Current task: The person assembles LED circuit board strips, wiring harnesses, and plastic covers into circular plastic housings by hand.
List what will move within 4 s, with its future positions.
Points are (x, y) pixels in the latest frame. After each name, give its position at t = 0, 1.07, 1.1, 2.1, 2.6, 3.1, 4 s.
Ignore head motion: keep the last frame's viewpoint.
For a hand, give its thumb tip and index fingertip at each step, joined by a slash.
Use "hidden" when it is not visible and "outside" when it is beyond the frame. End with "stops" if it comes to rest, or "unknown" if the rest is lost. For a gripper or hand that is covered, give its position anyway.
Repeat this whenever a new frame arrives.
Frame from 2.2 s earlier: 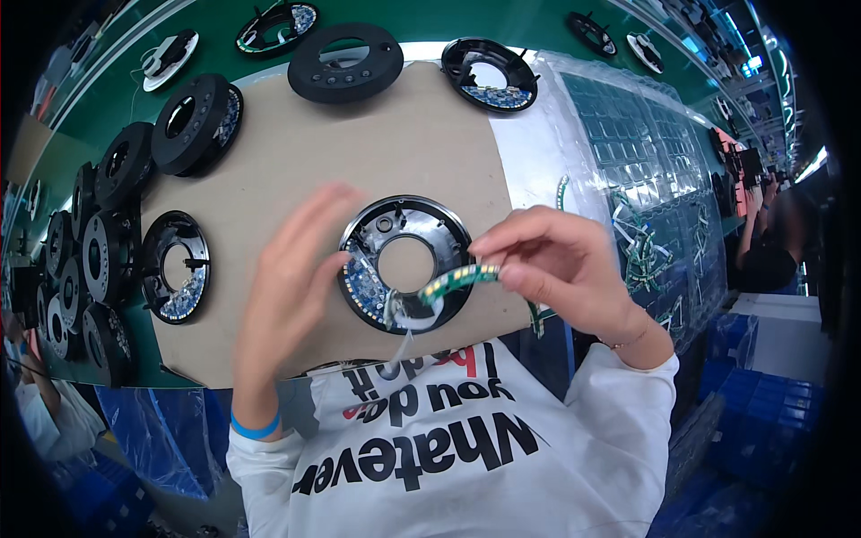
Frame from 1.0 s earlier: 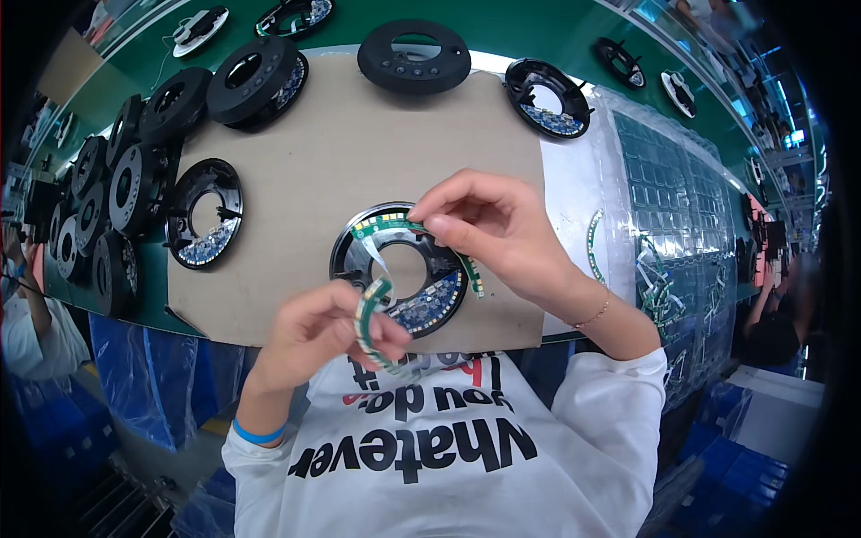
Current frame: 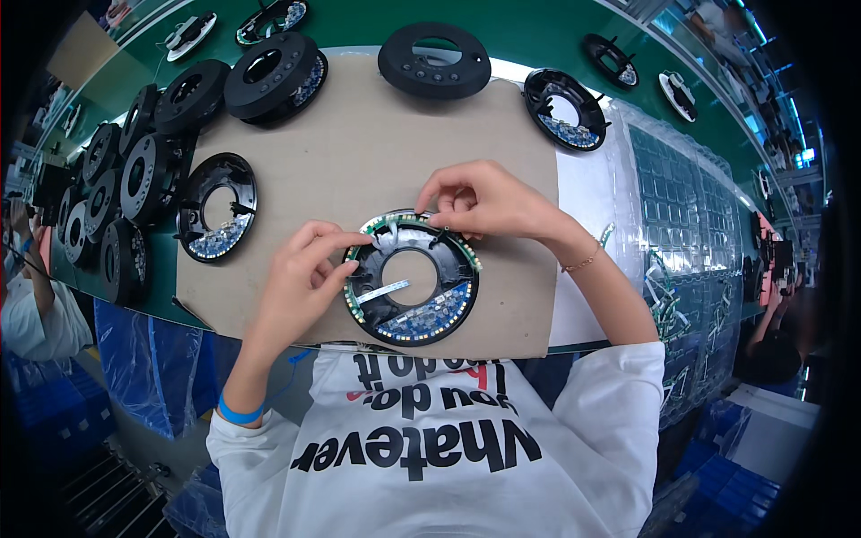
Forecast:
curved green LED strips with ribbon cables: (402, 219) (393, 226) (390, 225) (401, 226) (417, 230) stops
black round housing with blue circuit board: (609, 61) (609, 61) (609, 61) (609, 61) (511, 20) (554, 39) (485, 165)
left hand: (347, 270)/(364, 240) (356, 305)/(371, 238) (359, 304)/(374, 237) (378, 309)/(379, 240) (377, 316)/(371, 243) (374, 314)/(371, 245) (367, 317)/(375, 248)
right hand: (433, 222)/(426, 217) (457, 257)/(411, 219) (459, 258)/(411, 219) (452, 267)/(425, 227) (507, 53)/(499, 21) (601, 50)/(588, 41) (503, 268)/(481, 243)

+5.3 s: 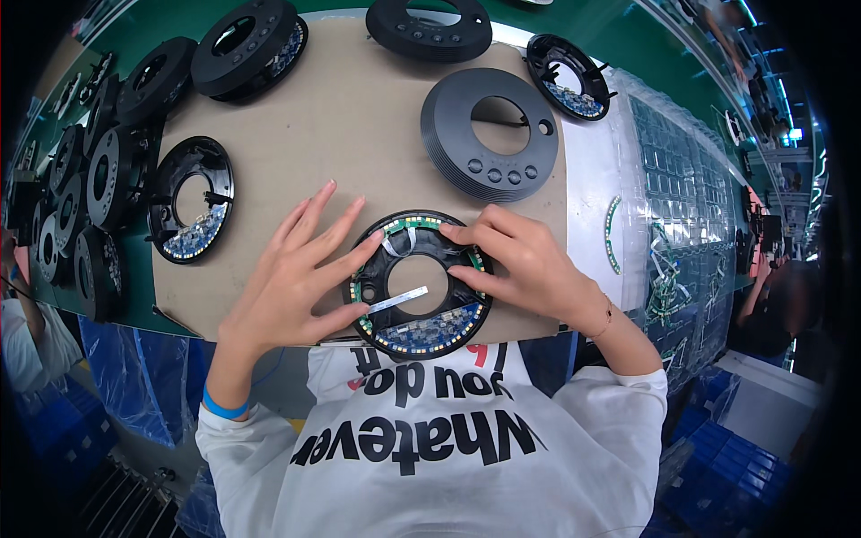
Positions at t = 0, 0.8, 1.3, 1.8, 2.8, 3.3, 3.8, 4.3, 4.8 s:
black round housing with blue circuit board: (420, 284) (415, 285) (387, 268) (383, 279) (370, 278) (362, 281) stops
curved green LED strips with ribbon cables: (412, 221) (408, 221) (396, 204) (363, 211) (406, 330) (404, 332) (327, 223) stops
left hand: (357, 307)/(381, 237) (348, 272)/(388, 231) (338, 236)/(358, 176) (349, 229)/(387, 177) (326, 269)/(316, 190) (315, 273)/(305, 235) (318, 273)/(308, 270) (323, 310)/(308, 272) (327, 315)/(312, 273)
right hand: (461, 274)/(448, 230) (466, 272)/(439, 231) (448, 298)/(421, 219) (403, 279)/(365, 271) (348, 264)/(328, 246) (345, 275)/(328, 260) (344, 271)/(324, 259) (352, 271)/(346, 266) (355, 265)/(343, 265)

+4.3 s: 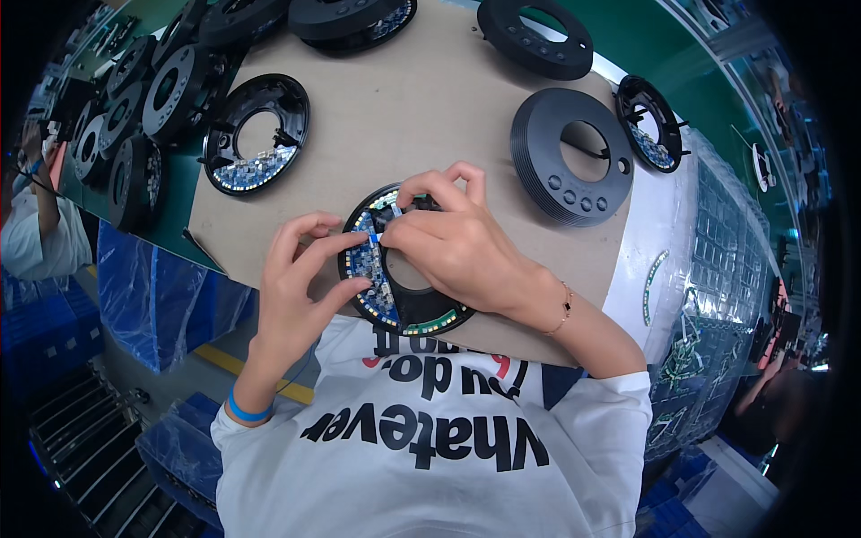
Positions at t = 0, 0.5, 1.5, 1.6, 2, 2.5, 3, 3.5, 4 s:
curved green LED strips with ribbon cables: (385, 200) (384, 200) (390, 198) (391, 198) (401, 192) (399, 193) (406, 190) stops
left hand: (359, 281)/(357, 239) (362, 287)/(361, 241) (361, 241)/(358, 232) (358, 243)/(359, 229) (362, 304)/(356, 235) (365, 313)/(358, 233) unknown

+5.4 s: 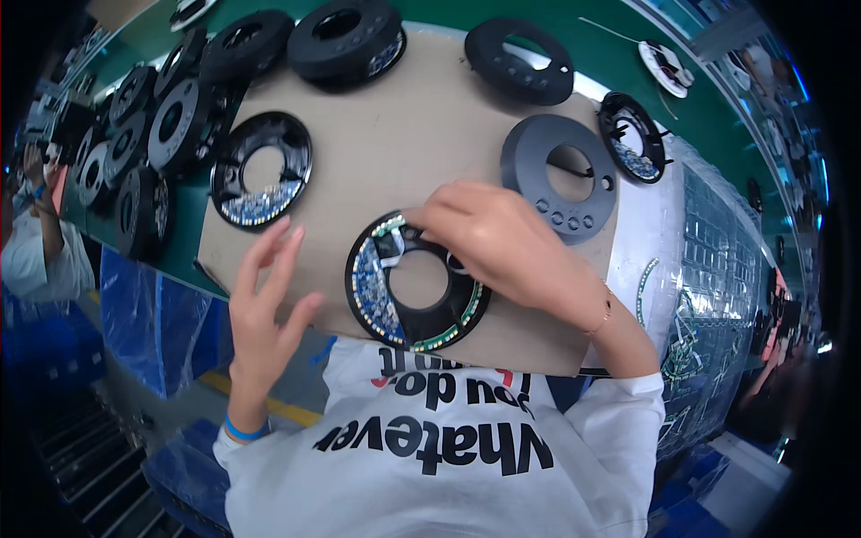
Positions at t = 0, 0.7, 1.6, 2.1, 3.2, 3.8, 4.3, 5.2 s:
black round housing with blue circuit board: (418, 280) outside outside stops
curved green LED strips with ribbon cables: (468, 309) (517, 5) outside stops
black round housing with blue circuit board: (560, 175) (560, 175) (562, 199) (497, 232) (492, 237) (500, 238) stops
curved green LED strips with ribbon cables: hidden hidden hidden hidden (720, 336) (521, 244) (475, 188) (483, 181)
left hand: (324, 303)/(306, 234) (309, 279)/(308, 242) (349, 299)/(361, 266) (446, 295)/(471, 244) (428, 259)/(453, 248) (413, 249)/(429, 177) (424, 251)/(430, 205) (433, 239)/(446, 201)
right hand: (448, 249)/(430, 223) (551, 3)/(549, 2) (526, 260)/(525, 175) (568, 285)/(572, 239) (715, 349)/(720, 344) (560, 271)/(559, 246) (510, 204)/(493, 190) (497, 182)/(493, 181)

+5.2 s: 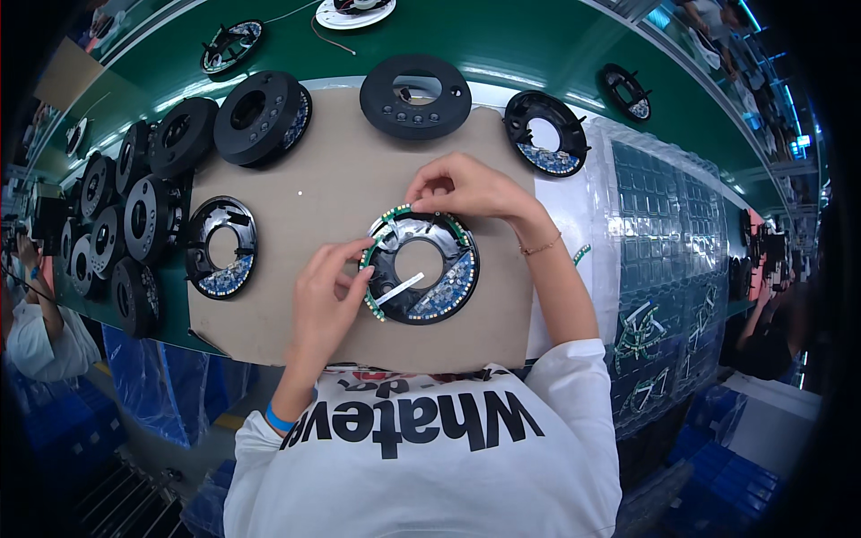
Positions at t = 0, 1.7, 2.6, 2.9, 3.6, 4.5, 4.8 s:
black round housing with blue circuit board: (420, 264) (415, 264) (411, 271) (413, 267) (407, 273) (399, 287) (396, 288)
curved green LED strips with ribbon cables: (401, 211) (399, 216) (396, 225) (400, 221) (404, 221) (407, 231) (403, 234)
black round housing with blue circuit board: (624, 91) (624, 91) (624, 91) (624, 91) (495, 42) (563, 116) (568, 122)
left hand: (368, 272)/(370, 238) (378, 294)/(378, 245) (377, 298)/(374, 248) (373, 297)/(373, 249) (361, 284)/(368, 252) (358, 278)/(367, 257) (357, 279)/(367, 257)
right hand: (414, 209)/(412, 207) (447, 229)/(409, 210) (438, 241)/(403, 217) (433, 236)/(411, 214) (484, 71)/(475, 41) (607, 144)/(596, 132) (614, 156)/(604, 144)

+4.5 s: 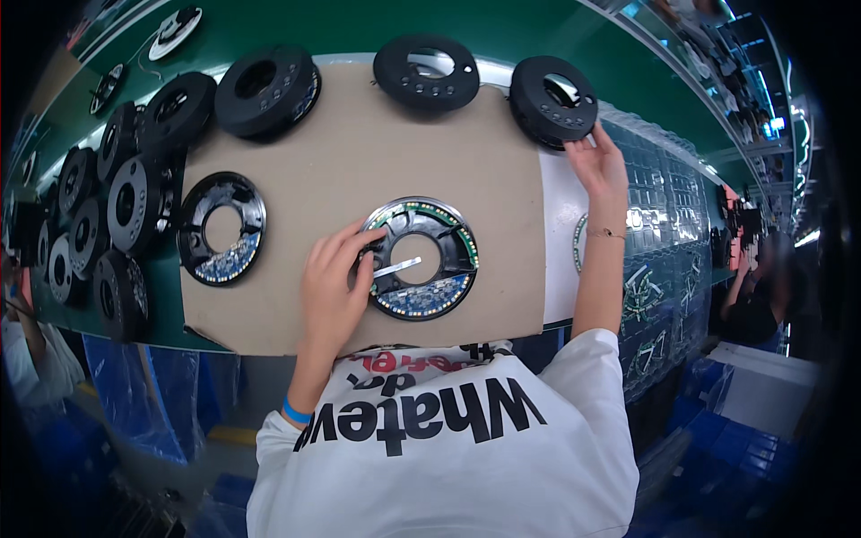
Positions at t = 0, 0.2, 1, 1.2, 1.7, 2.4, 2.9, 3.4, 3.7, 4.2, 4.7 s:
black round housing with blue circuit board: (417, 258) (417, 260) (397, 290) (394, 291) (389, 293) stops
curved green LED strips with ribbon cables: (416, 206) (413, 209) (439, 321) (438, 321) (349, 247) (345, 252) stops
left hand: (367, 258)/(376, 234) (366, 258)/(376, 234) (368, 238)/(358, 198) (363, 241)/(359, 199) (351, 297)/(317, 248) (340, 295)/(327, 261) (351, 299)/(341, 296) (348, 319)/(327, 288) (371, 349)/(333, 299) stops
right hand: (594, 123)/(582, 113) (602, 134)/(590, 123) (396, 277)/(383, 280) (385, 275)/(375, 275) (368, 277)/(352, 268) (371, 282)/(353, 282) (369, 279)/(353, 282) (375, 290)/(364, 284) (377, 291)/(370, 286) stops

